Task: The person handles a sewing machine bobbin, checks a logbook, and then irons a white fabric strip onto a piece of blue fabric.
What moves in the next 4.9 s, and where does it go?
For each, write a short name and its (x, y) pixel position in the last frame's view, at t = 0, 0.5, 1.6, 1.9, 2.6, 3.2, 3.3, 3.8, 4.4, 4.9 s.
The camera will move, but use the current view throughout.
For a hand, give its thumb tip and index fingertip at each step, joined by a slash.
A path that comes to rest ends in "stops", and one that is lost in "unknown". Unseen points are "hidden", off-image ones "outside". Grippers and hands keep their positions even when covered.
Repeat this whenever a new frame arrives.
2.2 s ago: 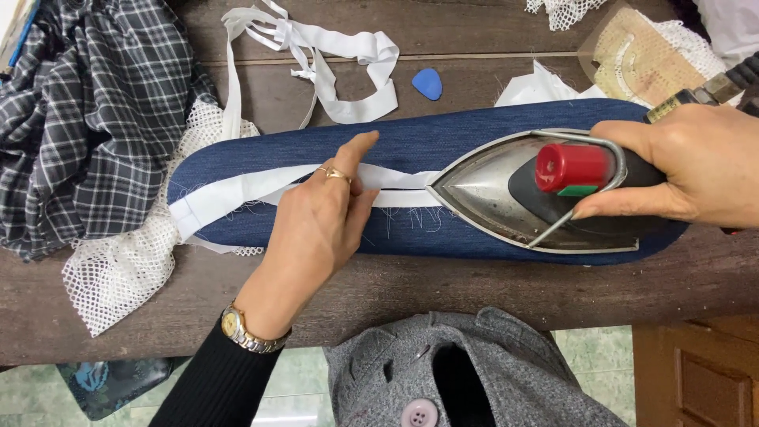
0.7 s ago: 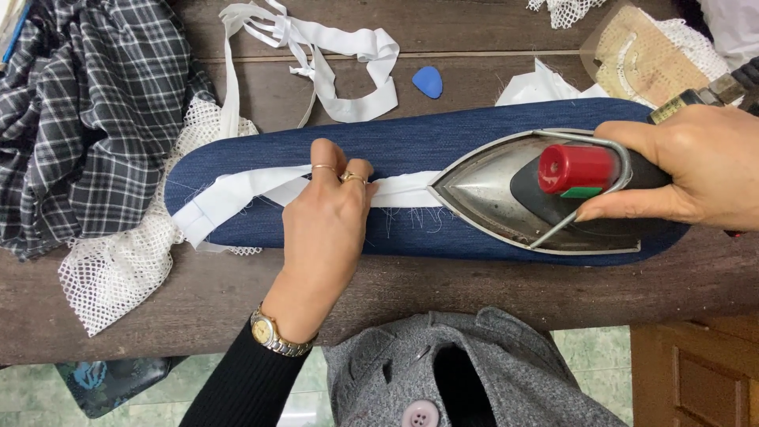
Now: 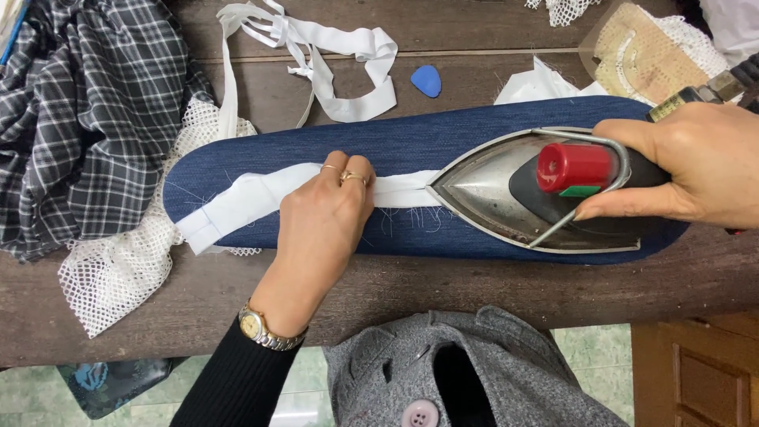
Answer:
left hand: (358, 177)/(354, 188) (366, 201)/(369, 187) (361, 206)/(377, 189) (394, 193)/(396, 172) (382, 182)/(359, 194) (380, 184)/(369, 181) (378, 182)/(367, 184) (361, 167)/(363, 177) (364, 159)/(362, 176) (381, 177)/(364, 177)
right hand: (589, 214)/(614, 164) (590, 213)/(608, 165) (593, 214)/(618, 168) (593, 217)/(618, 168) (592, 214)/(614, 165) (592, 215)/(616, 165) (592, 215)/(615, 166) (592, 216)/(619, 167) (590, 217)/(617, 167) (608, 226)/(611, 172)

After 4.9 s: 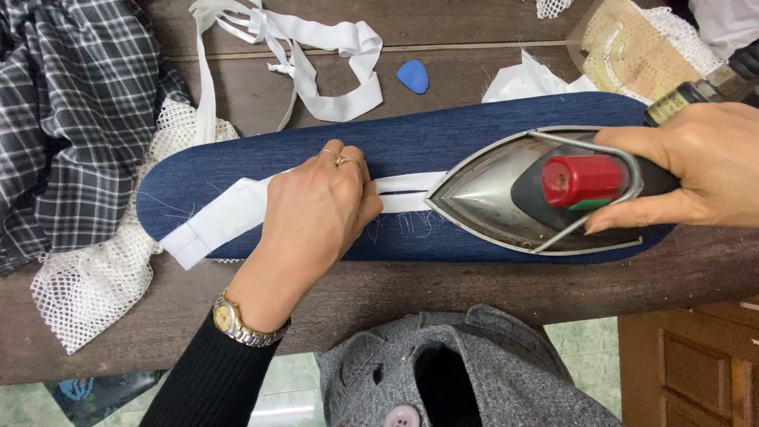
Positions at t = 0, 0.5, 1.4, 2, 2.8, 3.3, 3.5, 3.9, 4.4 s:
steam iron with red knob: (555, 192) (569, 194) (557, 192) (556, 192) (554, 174) (557, 182) (555, 189) (554, 196) (550, 209)
left hand: (367, 183)/(349, 183) (364, 179)/(345, 185) (367, 169)/(344, 181) stops
right hand: (599, 228)/(601, 173) (619, 233)/(617, 170) (599, 218)/(620, 172) (595, 216)/(617, 170) (596, 201)/(615, 147) (599, 213)/(609, 166) (594, 218)/(619, 170) (589, 231)/(602, 182) (572, 239)/(584, 178)

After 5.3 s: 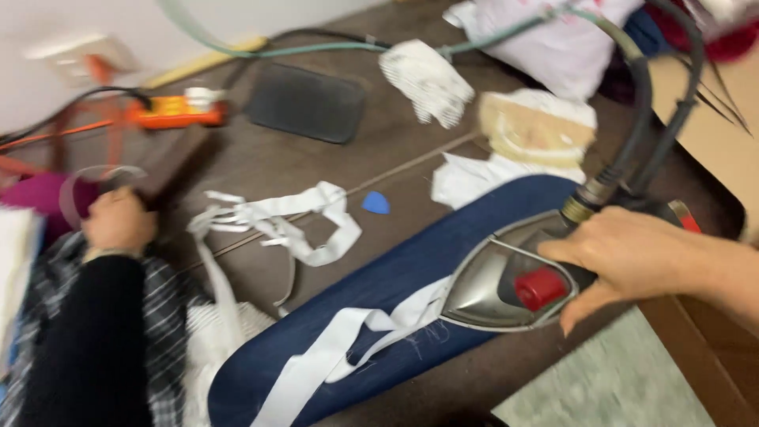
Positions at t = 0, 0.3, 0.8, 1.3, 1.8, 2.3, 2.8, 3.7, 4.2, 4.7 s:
steam iron with red knob: (534, 275) (533, 277) (538, 277) (625, 282) (684, 310) (652, 302) (591, 305) (560, 321) stops
dark wooden block: (176, 170) (160, 179) (242, 181) (486, 303) (543, 246) (234, 230) (200, 302) (190, 304) stops
left hand: (157, 218)/(129, 202) (164, 213)/(124, 193) (238, 231)/(200, 188) (472, 335)/(444, 284) (528, 272)/(516, 229) (255, 254)/(219, 225) (209, 322)/(179, 299) (396, 345)/(389, 332) (396, 340)/(410, 331) (403, 317)/(411, 319)
right hand: (565, 338)/(567, 266) (564, 340)/(569, 269) (567, 330)/(589, 272) (659, 326)/(676, 280) (721, 343)/(719, 293) (706, 331)/(690, 277) (628, 324)/(629, 293) (585, 329)/(589, 306) (579, 327)/(593, 308) (583, 329)/(596, 308)

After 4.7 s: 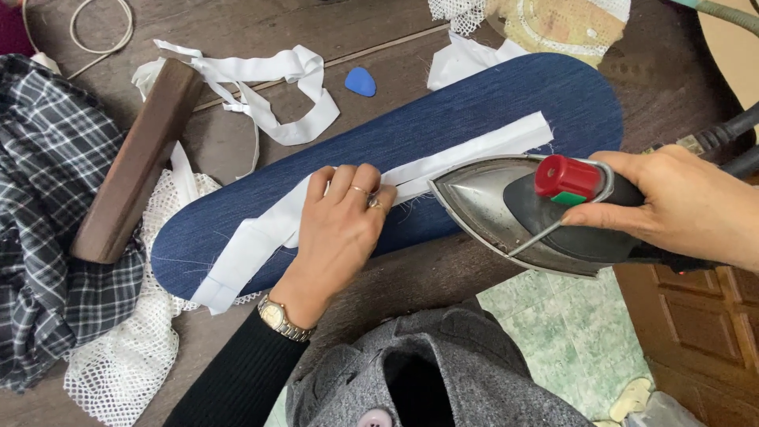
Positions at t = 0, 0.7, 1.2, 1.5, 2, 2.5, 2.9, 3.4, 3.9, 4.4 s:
steam iron with red knob: (546, 213) (531, 213) (521, 214) (519, 215) (505, 221) (502, 223) (494, 227) (458, 241) stops
long white fabric strip: (385, 186) (384, 186) (385, 186) (383, 184) (382, 185) (382, 187) (381, 187) (375, 187) (363, 188) (361, 194)
left hand: (377, 186)/(386, 189) (386, 203)/(395, 190) (389, 201)/(397, 190) (387, 204)/(395, 191) (360, 217)/(371, 207) (334, 224)/(348, 210) (334, 225)/(347, 209) (312, 233)/(316, 218) (196, 254)/(180, 258) (311, 235)/(325, 216)
right hand: (569, 220)/(588, 201) (554, 220)/(576, 197) (537, 225)/(562, 200) (534, 224)/(557, 207) (516, 233)/(548, 214) (514, 232)/(538, 219) (506, 238)/(540, 227) (461, 255)/(503, 240) (458, 256)/(501, 248) (462, 255)/(503, 248)

